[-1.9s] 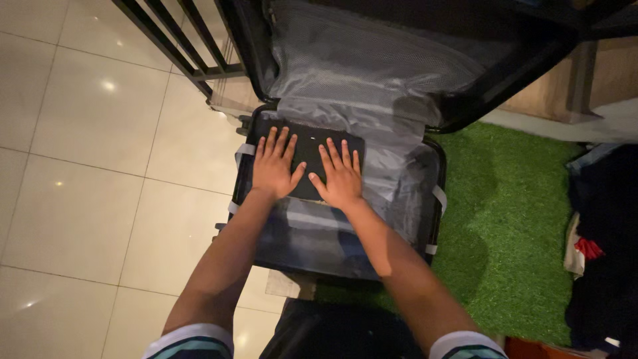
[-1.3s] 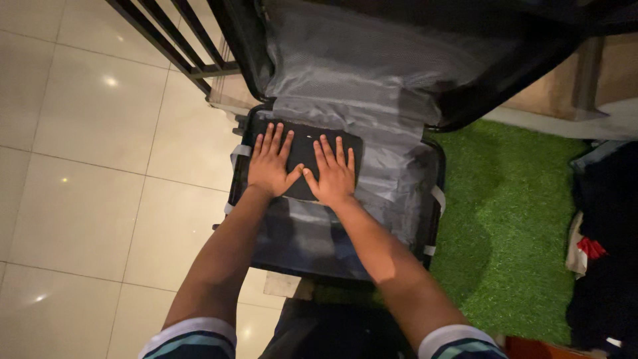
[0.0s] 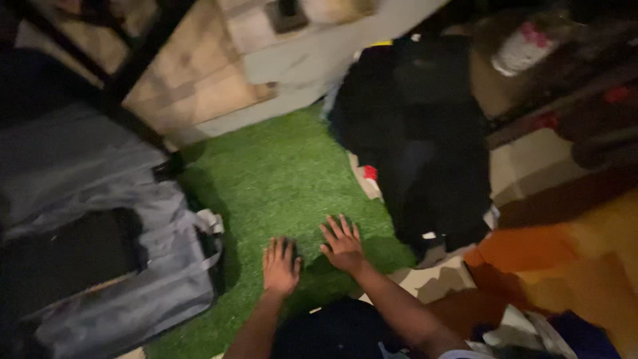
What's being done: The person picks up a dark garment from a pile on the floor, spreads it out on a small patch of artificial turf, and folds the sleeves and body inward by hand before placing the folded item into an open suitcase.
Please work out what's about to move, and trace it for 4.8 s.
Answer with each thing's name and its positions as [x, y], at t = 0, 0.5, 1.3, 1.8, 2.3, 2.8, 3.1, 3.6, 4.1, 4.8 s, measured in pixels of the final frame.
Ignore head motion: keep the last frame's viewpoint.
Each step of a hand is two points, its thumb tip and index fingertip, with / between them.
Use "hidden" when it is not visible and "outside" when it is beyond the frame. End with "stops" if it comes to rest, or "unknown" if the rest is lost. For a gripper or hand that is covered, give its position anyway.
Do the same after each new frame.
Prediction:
black short-sleeved T-shirt: [434, 120] [434, 120] [434, 120] [431, 138] [436, 135] [442, 146] [445, 148] [358, 206] [335, 266] [321, 260]
left hand: [298, 258]/[290, 240] [300, 249]/[291, 233] [331, 227]/[314, 220] [412, 162]/[405, 156] [427, 146]/[428, 147] [451, 219]/[446, 220] [423, 227]/[421, 226] [328, 238]/[306, 216] [262, 290]/[262, 279] [246, 314]/[231, 298]
right hand: [321, 246]/[323, 226] [336, 246]/[333, 225] [440, 126]/[452, 111] [470, 124]/[467, 124] [459, 160]/[453, 158] [445, 166]/[458, 144] [442, 169]/[441, 154] [372, 254]/[356, 246] [344, 289]/[332, 253] [351, 247]/[346, 225]

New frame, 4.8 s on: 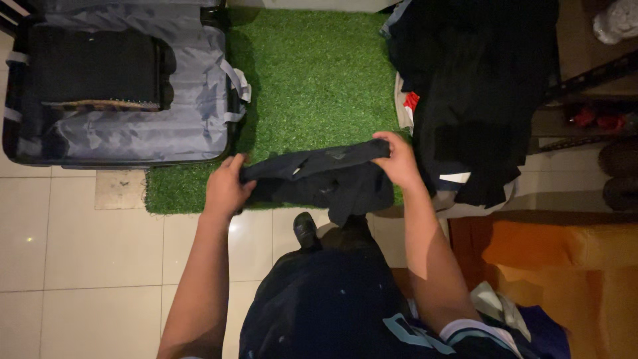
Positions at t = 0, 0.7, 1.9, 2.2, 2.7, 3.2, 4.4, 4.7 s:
black short-sleeved T-shirt: [327, 182] [324, 175] [325, 190] [332, 202] [340, 186] [345, 185] [350, 173] [356, 157]
left hand: [255, 183]/[246, 160] [246, 158]/[248, 149] [310, 194]/[307, 189] [304, 208]/[306, 205] [242, 174]/[238, 174] [261, 194]/[252, 190] [248, 166]/[247, 164] [261, 167]/[259, 164]
right hand: [371, 160]/[373, 138] [381, 146]/[388, 136] [350, 183]/[354, 182] [374, 174]/[377, 174] [419, 144]/[424, 138] [428, 137]/[427, 136] [432, 125]/[433, 121] [435, 102]/[438, 101]

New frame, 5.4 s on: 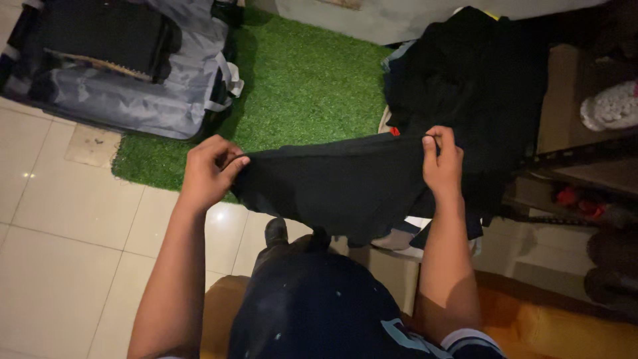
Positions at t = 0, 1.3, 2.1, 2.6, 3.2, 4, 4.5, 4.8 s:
black short-sleeved T-shirt: [337, 184] [289, 207] [294, 223] [302, 225] [310, 228] [314, 233] [339, 263] [357, 269]
left hand: [249, 161]/[240, 158] [206, 180]/[199, 178] [218, 205]/[206, 191] [229, 206]/[226, 202] [219, 214]/[217, 206] [201, 235]/[192, 231] [163, 304]/[171, 295] [176, 314]/[183, 297]
right hand: [428, 138]/[431, 134] [369, 201]/[372, 200] [378, 208]/[380, 209] [380, 211]/[381, 213] [404, 210]/[405, 213] [423, 211]/[425, 210] [496, 208]/[497, 209] [607, 201]/[603, 196]

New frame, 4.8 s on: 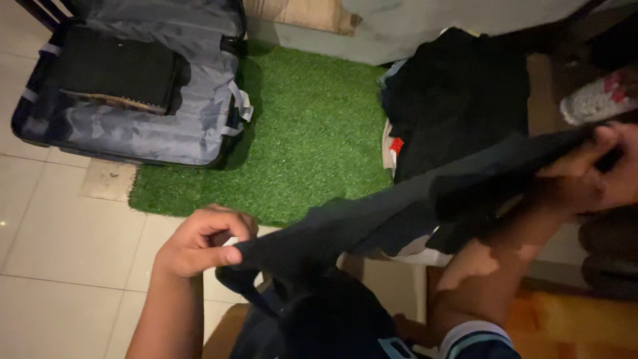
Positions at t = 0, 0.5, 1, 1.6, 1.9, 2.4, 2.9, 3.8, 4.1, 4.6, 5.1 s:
black short-sleeved T-shirt: [394, 214] [395, 130] [272, 98] [232, 130] [243, 132] [245, 130] [257, 130] [277, 119] [277, 128] [269, 132] [259, 117]
left hand: [241, 263]/[242, 253] [265, 198]/[257, 192] [187, 154]/[187, 154] [141, 170]/[143, 173] [137, 167]/[139, 172] [140, 146]/[127, 145] [330, 205]/[329, 192] [328, 203]/[324, 199] [330, 229]/[330, 226] [320, 218]/[324, 219] [367, 75]/[366, 63]
right hand: [593, 133]/[589, 135] outside outside [197, 34]/[200, 19] [332, 104]/[342, 99] [365, 116]/[371, 117] [361, 116]/[372, 103] [385, 86]/[389, 81] [391, 74]/[394, 71] [387, 77]/[391, 75] [371, 78]/[377, 77]

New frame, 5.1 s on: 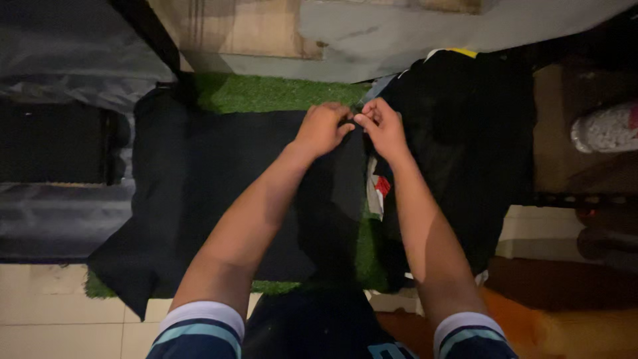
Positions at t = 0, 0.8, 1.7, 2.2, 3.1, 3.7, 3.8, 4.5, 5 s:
black short-sleeved T-shirt: [234, 194] [237, 200] [254, 201] [256, 195] [246, 197] [264, 195] [265, 194] [262, 200] [263, 188]
left hand: [353, 126]/[350, 112] [351, 120]/[347, 116] [362, 101]/[359, 93] [341, 74]/[338, 68] [380, 113]/[378, 106] [420, 104]/[417, 98] [422, 109]/[419, 104] [267, 122]/[270, 114] [230, 117]/[219, 97]
right hand: [357, 118]/[364, 115] [343, 156]/[352, 158] [341, 214]/[344, 207] [349, 231]/[347, 227] [358, 283]/[361, 280] [365, 292]/[370, 284] [367, 293]/[374, 290] [368, 283]/[381, 285] [330, 162]/[334, 142]

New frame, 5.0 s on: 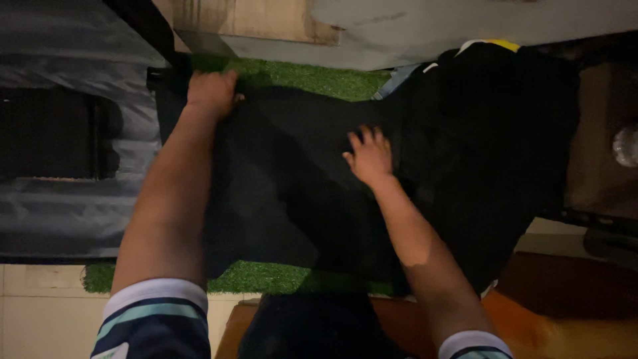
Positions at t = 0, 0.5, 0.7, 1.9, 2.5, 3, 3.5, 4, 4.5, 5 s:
black short-sleeved T-shirt: [274, 177] [276, 176] [276, 176] [270, 175] [270, 170] [272, 174] [276, 165] [267, 188] [279, 174] [251, 189]
left hand: [243, 102]/[231, 80] [258, 132]/[258, 117] [259, 197]/[261, 184] [187, 266]/[190, 267] [175, 261]/[170, 262] [187, 256]/[195, 255] [193, 269]/[189, 261] [145, 247]/[139, 249] [185, 185]/[185, 195] [158, 203]/[148, 203]
right hand: [345, 154]/[350, 133] [353, 145]/[362, 122] [374, 124]/[380, 109] [362, 255]/[364, 239] [384, 258]/[371, 242] [373, 259]/[368, 241] [370, 259]/[369, 243] [347, 246]/[348, 239] [265, 209]/[267, 205] [220, 107]/[221, 102]

